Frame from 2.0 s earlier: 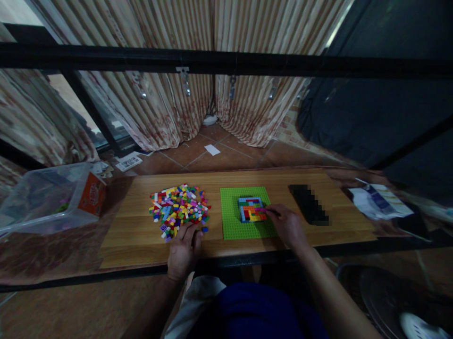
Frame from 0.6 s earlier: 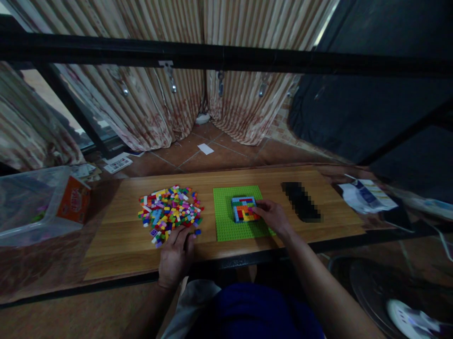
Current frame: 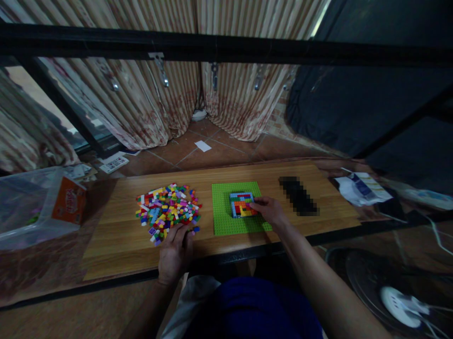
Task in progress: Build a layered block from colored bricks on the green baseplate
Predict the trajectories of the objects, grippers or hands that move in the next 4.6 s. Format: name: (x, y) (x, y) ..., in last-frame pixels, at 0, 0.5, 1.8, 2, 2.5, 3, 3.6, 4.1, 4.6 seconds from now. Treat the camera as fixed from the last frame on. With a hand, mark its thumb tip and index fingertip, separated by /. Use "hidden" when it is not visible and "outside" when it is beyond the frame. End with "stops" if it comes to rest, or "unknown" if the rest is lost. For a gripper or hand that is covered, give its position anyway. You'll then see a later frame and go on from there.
white brick: hidden hidden hidden hidden hidden hidden hidden (199, 208) (235, 219)
right hand: (248, 204)/(251, 202) (256, 198)/(257, 204) (204, 212)/(196, 210) (199, 210)/(193, 211) (198, 211)/(193, 210) (197, 207)/(193, 206) (194, 207)/(193, 209) (204, 209)/(197, 209) (237, 222)/(236, 217)

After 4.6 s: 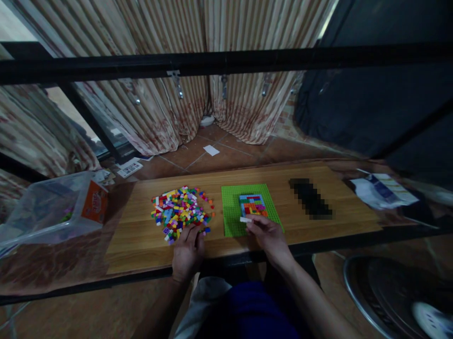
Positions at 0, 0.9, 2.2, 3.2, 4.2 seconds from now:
white brick: (245, 219) (260, 209) (262, 205) (259, 210) (259, 210)
right hand: (248, 222)/(246, 217) (263, 209)/(260, 208) (262, 204)/(263, 207) (267, 200)/(267, 205) (211, 207)/(212, 208)

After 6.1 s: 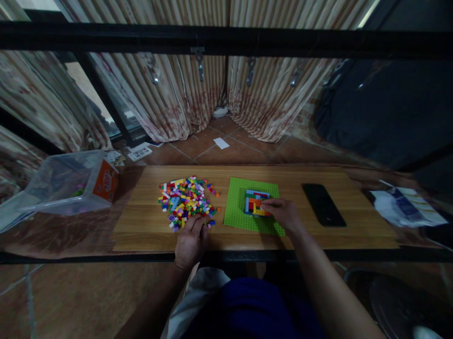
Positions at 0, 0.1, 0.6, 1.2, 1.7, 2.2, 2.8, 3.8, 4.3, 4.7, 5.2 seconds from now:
long light blue brick: hidden hidden hidden hidden hidden hidden hidden hidden (175, 203) (185, 210) (232, 238)
small light blue brick: hidden hidden hidden hidden hidden hidden hidden hidden hidden (181, 209) (228, 236)
left hand: (206, 226)/(208, 219) (205, 226)/(208, 219) (206, 226)/(208, 219) (206, 225)/(209, 218) (206, 226)/(209, 218) (205, 225)/(207, 218) (206, 225)/(209, 218) (199, 230)/(203, 220) (174, 204)/(174, 201) (180, 208)/(181, 206) (234, 240)/(229, 234)
right hand: (261, 204)/(260, 204) (261, 204)/(260, 204) (260, 205)/(263, 204) (261, 203)/(263, 204) (262, 203)/(262, 204) (277, 205)/(274, 206) (271, 205)/(269, 204) (260, 218)/(255, 200) (255, 230)/(256, 210) (240, 236)/(238, 223) (236, 248)/(228, 238)

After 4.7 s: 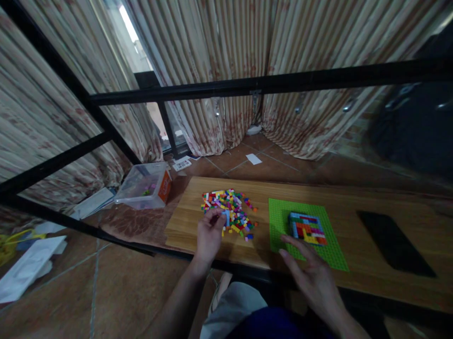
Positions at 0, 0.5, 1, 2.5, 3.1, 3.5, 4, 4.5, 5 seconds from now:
long light blue brick: (227, 218) (275, 253) (297, 264) (256, 231) stops
small light blue brick: (225, 216) (272, 249) (274, 255) (299, 262) (316, 236) (318, 236) (317, 236) (316, 232) (315, 236)
left hand: (225, 215)/(225, 213) (280, 254)/(273, 248) (279, 257)/(274, 252) (295, 266)/(291, 253) (321, 267)/(316, 241) (324, 266)/(315, 235) (328, 268)/(318, 237) (325, 268)/(315, 235) (321, 272)/(314, 240)
right hand: (283, 253)/(281, 239) (282, 264)/(271, 252) (303, 272)/(291, 265) (306, 269)/(295, 260) (322, 241)/(314, 234) (325, 239)/(319, 232) (321, 234)/(316, 234) stops

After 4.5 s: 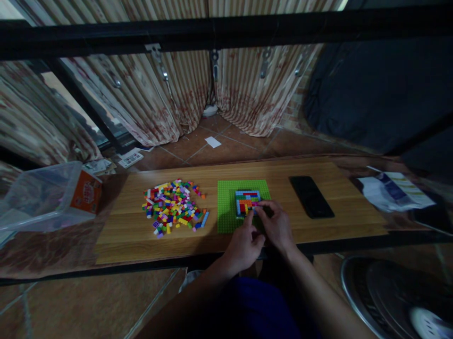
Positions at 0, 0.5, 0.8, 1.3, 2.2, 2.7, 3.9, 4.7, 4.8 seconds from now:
left hand: (263, 238)/(256, 210) (260, 242)/(256, 215) (235, 264)/(236, 242) (194, 257)/(195, 243) (147, 211)/(149, 201) unknown
right hand: (258, 207)/(257, 206) (257, 210)/(257, 208) (270, 209)/(265, 205) (282, 208)/(280, 207) (276, 214)/(276, 213) stops

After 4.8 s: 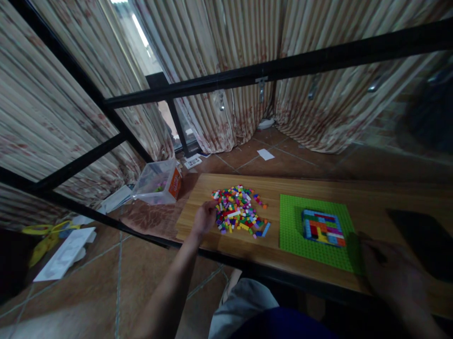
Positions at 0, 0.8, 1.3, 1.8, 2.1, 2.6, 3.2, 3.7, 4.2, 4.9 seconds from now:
white brick: hidden (244, 194) (308, 230) (312, 227) (320, 246) (318, 269) (274, 245) (265, 232) (266, 224) hidden
small purple brick: hidden hidden (304, 227) (305, 223) (313, 242) (300, 265) (239, 234) hidden hidden hidden
small yellow brick: hidden hidden hidden hidden hidden hidden hidden hidden (236, 204) (240, 213)
left hand: (213, 210)/(218, 204) (243, 196)/(245, 195) (305, 232)/(311, 231) (311, 230)/(306, 221) (321, 248)/(312, 239) (309, 270)/(305, 263) (238, 238)/(243, 232) (236, 223)/(233, 209) (237, 213)/(240, 208) (247, 219)/(246, 226)
right hand: (365, 249)/(362, 246) (364, 245)/(360, 243) (366, 242)/(357, 241) (371, 242)/(361, 238) (326, 263)/(322, 243) (325, 279)/(313, 265) (278, 251)/(272, 246) (266, 240)/(261, 231) (268, 224)/(263, 221) (248, 218)/(246, 220)

